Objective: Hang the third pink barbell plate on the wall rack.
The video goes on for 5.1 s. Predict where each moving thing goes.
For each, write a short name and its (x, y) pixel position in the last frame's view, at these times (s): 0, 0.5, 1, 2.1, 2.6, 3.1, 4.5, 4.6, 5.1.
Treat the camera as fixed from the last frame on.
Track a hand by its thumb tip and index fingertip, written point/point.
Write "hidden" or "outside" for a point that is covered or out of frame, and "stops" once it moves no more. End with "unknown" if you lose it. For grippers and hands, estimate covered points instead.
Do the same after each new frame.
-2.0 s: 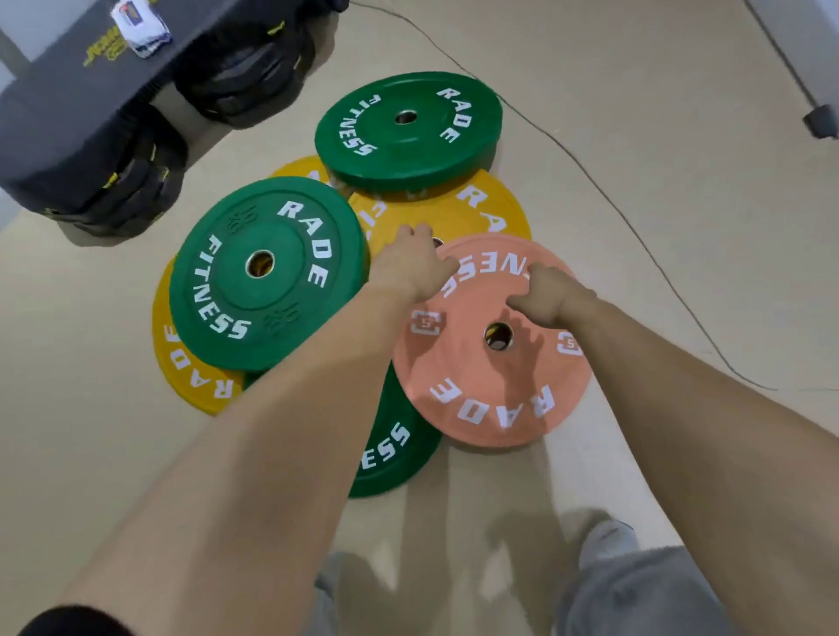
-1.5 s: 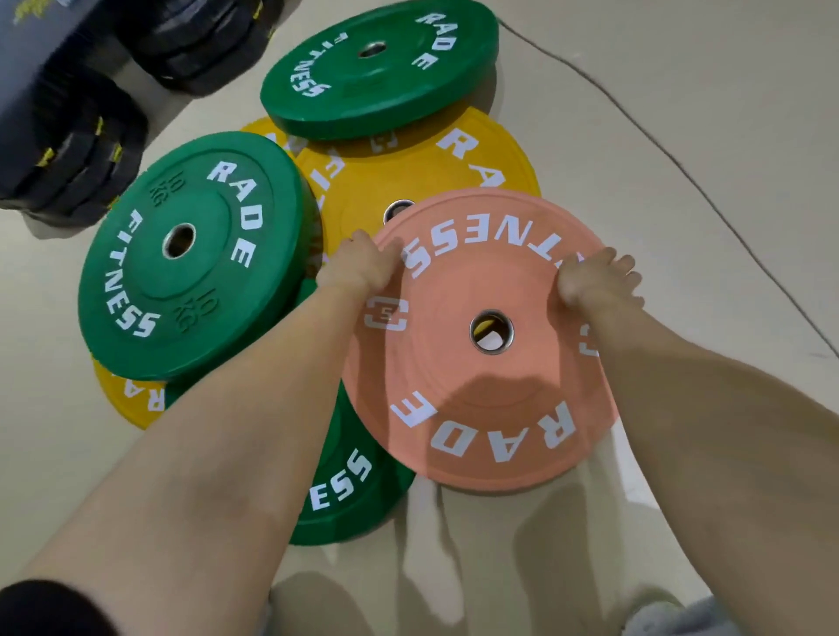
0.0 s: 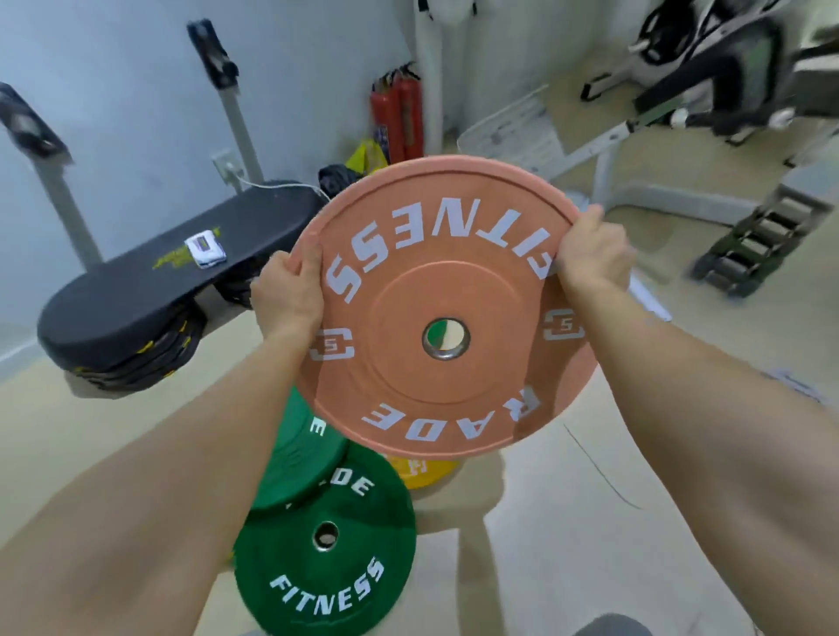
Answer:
pink 5 kg barbell plate: (446, 337) hidden hidden hidden outside outside outside outside outside

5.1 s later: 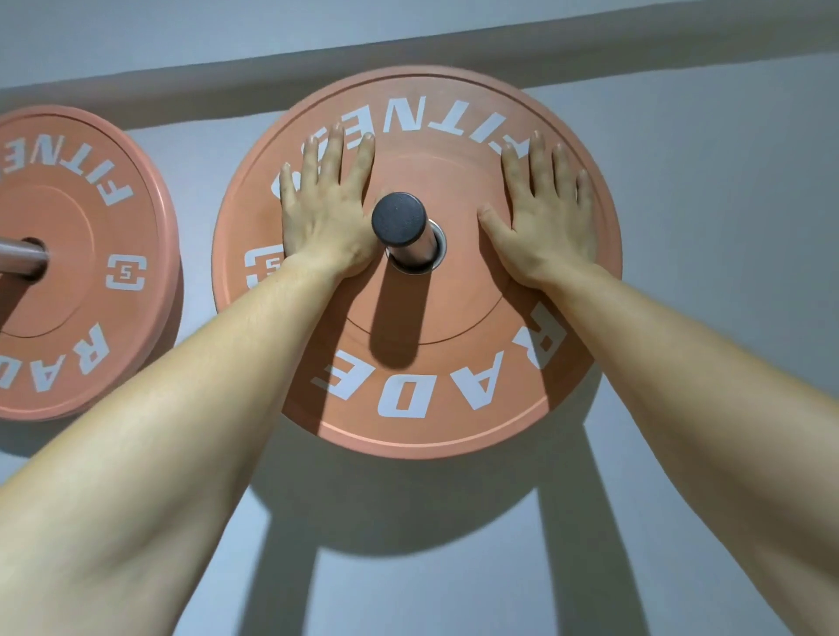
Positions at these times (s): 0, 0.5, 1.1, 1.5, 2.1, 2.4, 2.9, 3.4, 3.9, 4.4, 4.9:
left hand: (375, 204)/(361, 137) (383, 216)/(367, 162) (379, 344)/(356, 264) (399, 309)/(362, 250) (409, 319)/(362, 257) (384, 337)/(360, 256) (398, 324)/(358, 254) (394, 311)/(354, 237) (396, 333)/(303, 219) unknown
right hand: (491, 204)/(515, 143) (492, 232)/(515, 179) (456, 321)/(488, 255) (445, 341)/(480, 279) (463, 349)/(481, 272) (461, 355)/(481, 276) (460, 360)/(478, 278) (480, 315)/(496, 239) (628, 368)/(654, 237) unknown

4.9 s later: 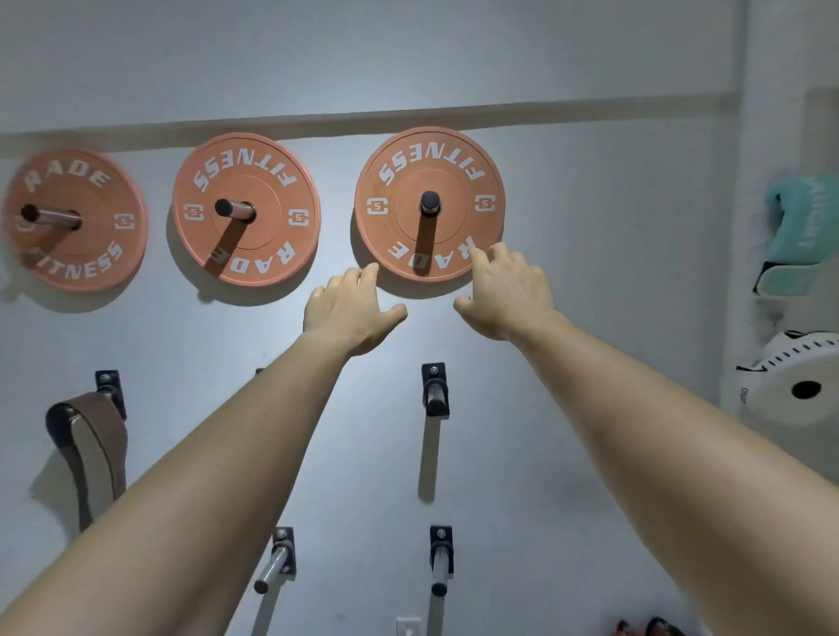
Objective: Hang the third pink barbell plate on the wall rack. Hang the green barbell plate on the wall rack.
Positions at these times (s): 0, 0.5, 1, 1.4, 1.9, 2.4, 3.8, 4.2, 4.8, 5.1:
left hand: (400, 301)/(372, 263) (248, 431)/(235, 375) (161, 538)/(163, 509) outside outside outside outside outside outside outside
right hand: (463, 292)/(476, 260) (339, 429)/(362, 401) (212, 586)/(247, 526) outside outside outside outside outside outside outside

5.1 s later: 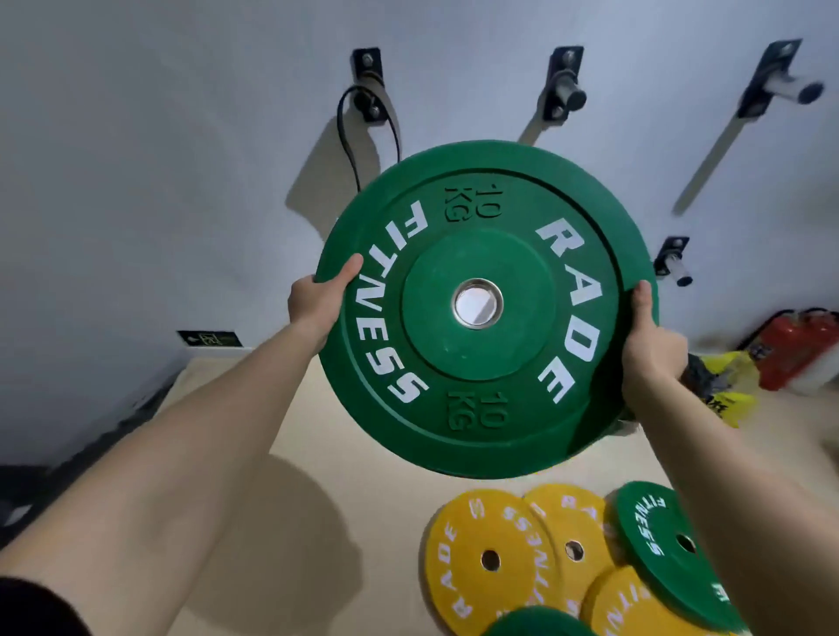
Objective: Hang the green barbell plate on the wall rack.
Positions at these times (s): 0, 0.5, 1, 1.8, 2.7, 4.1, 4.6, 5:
green 10 kg barbell plate: (477, 304) (366, 102) (337, 54) (352, 84) (355, 88) (356, 90) (352, 80) (353, 82)
left hand: (361, 258)/(349, 281) (248, 65)/(245, 103) (248, 25)/(248, 56) (291, 69)/(288, 84) (292, 63)/(289, 82) (294, 90)/(285, 98) (315, 63)/(276, 35) (315, 81)/(275, 80)
right hand: (648, 280)/(631, 339) (521, 57)/(519, 131) (446, 26)/(455, 83) (437, 72)/(437, 110) (442, 90)/(440, 110) (437, 65)/(441, 82) (422, 32)/(433, 58) outside/(418, 21)

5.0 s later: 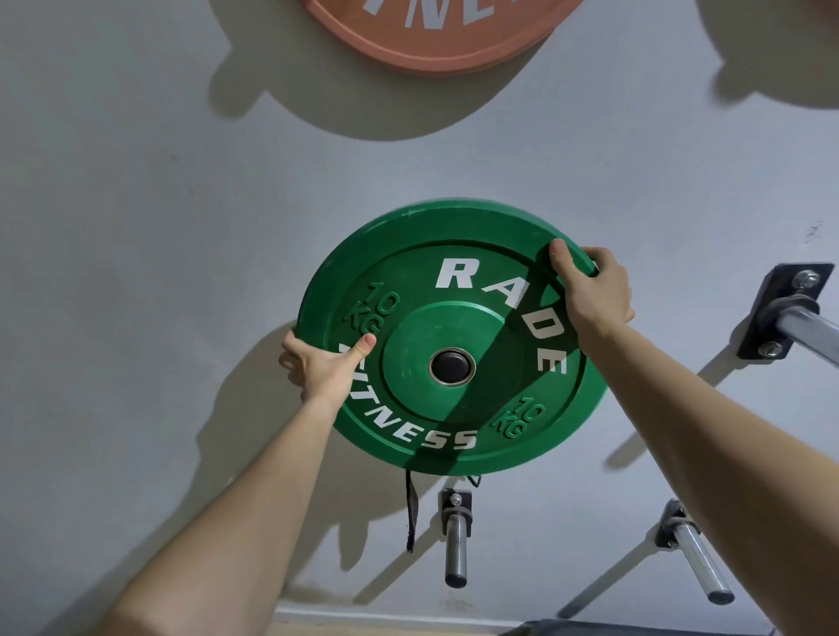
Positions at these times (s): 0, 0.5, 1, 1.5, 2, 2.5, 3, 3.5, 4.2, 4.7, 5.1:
green 10 kg barbell plate: (452, 363) (450, 362) (448, 356) (429, 359) (425, 356) (422, 355) (424, 354) (435, 357) (439, 364) stops
brown leather weightlifting belt: (412, 507) (412, 507) (412, 507) (337, 480) (318, 443) (304, 416) (368, 165) outside (122, 126) (122, 253) (283, 416)
left hand: (373, 338)/(304, 332) (372, 338)/(305, 336) (325, 325)/(315, 343) (343, 314)/(348, 323) unknown
right hand: (557, 233)/(569, 252) (537, 226)/(567, 242) (521, 227)/(561, 227) (423, 221)/(479, 199) (425, 217)/(479, 199) (434, 218)/(488, 204) (398, 240)/(483, 197) (396, 227)/(487, 170) (387, 233)/(463, 197) (386, 229)/(458, 195) (378, 234)/(447, 197)

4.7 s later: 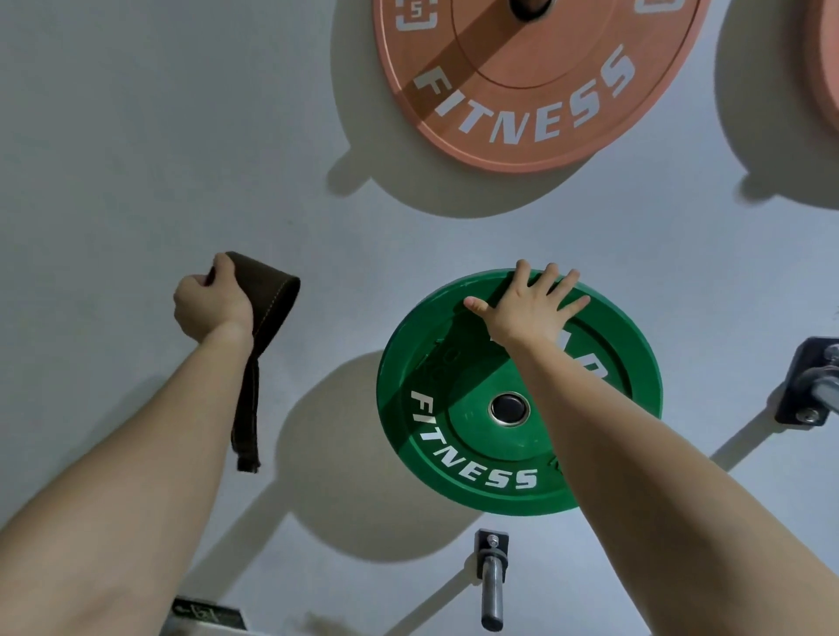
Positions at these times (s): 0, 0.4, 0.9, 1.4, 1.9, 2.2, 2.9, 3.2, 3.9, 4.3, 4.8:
green 10 kg barbell plate: (510, 407) (508, 406) (509, 404) (510, 405) (508, 377) stops
brown leather weightlifting belt: (265, 302) (346, 444) outside stops
left hand: (217, 254)/(225, 284) (327, 373)/(313, 392) (450, 318)/(420, 315) (432, 331)/(384, 340) (410, 353)/(386, 378) (412, 345)/(389, 367) (464, 335)/(407, 377) (465, 338)/(418, 374) (533, 396)/(490, 372) (601, 510)/(537, 457) outside
right hand: (466, 294)/(524, 269) (459, 297)/(514, 270) (494, 316)/(557, 275) (571, 357)/(654, 409) (534, 340)/(622, 318) (531, 339)/(619, 321) (534, 363)/(608, 401) (527, 368)/(609, 397) (628, 404)/(644, 414) (745, 514)/(771, 470) unknown

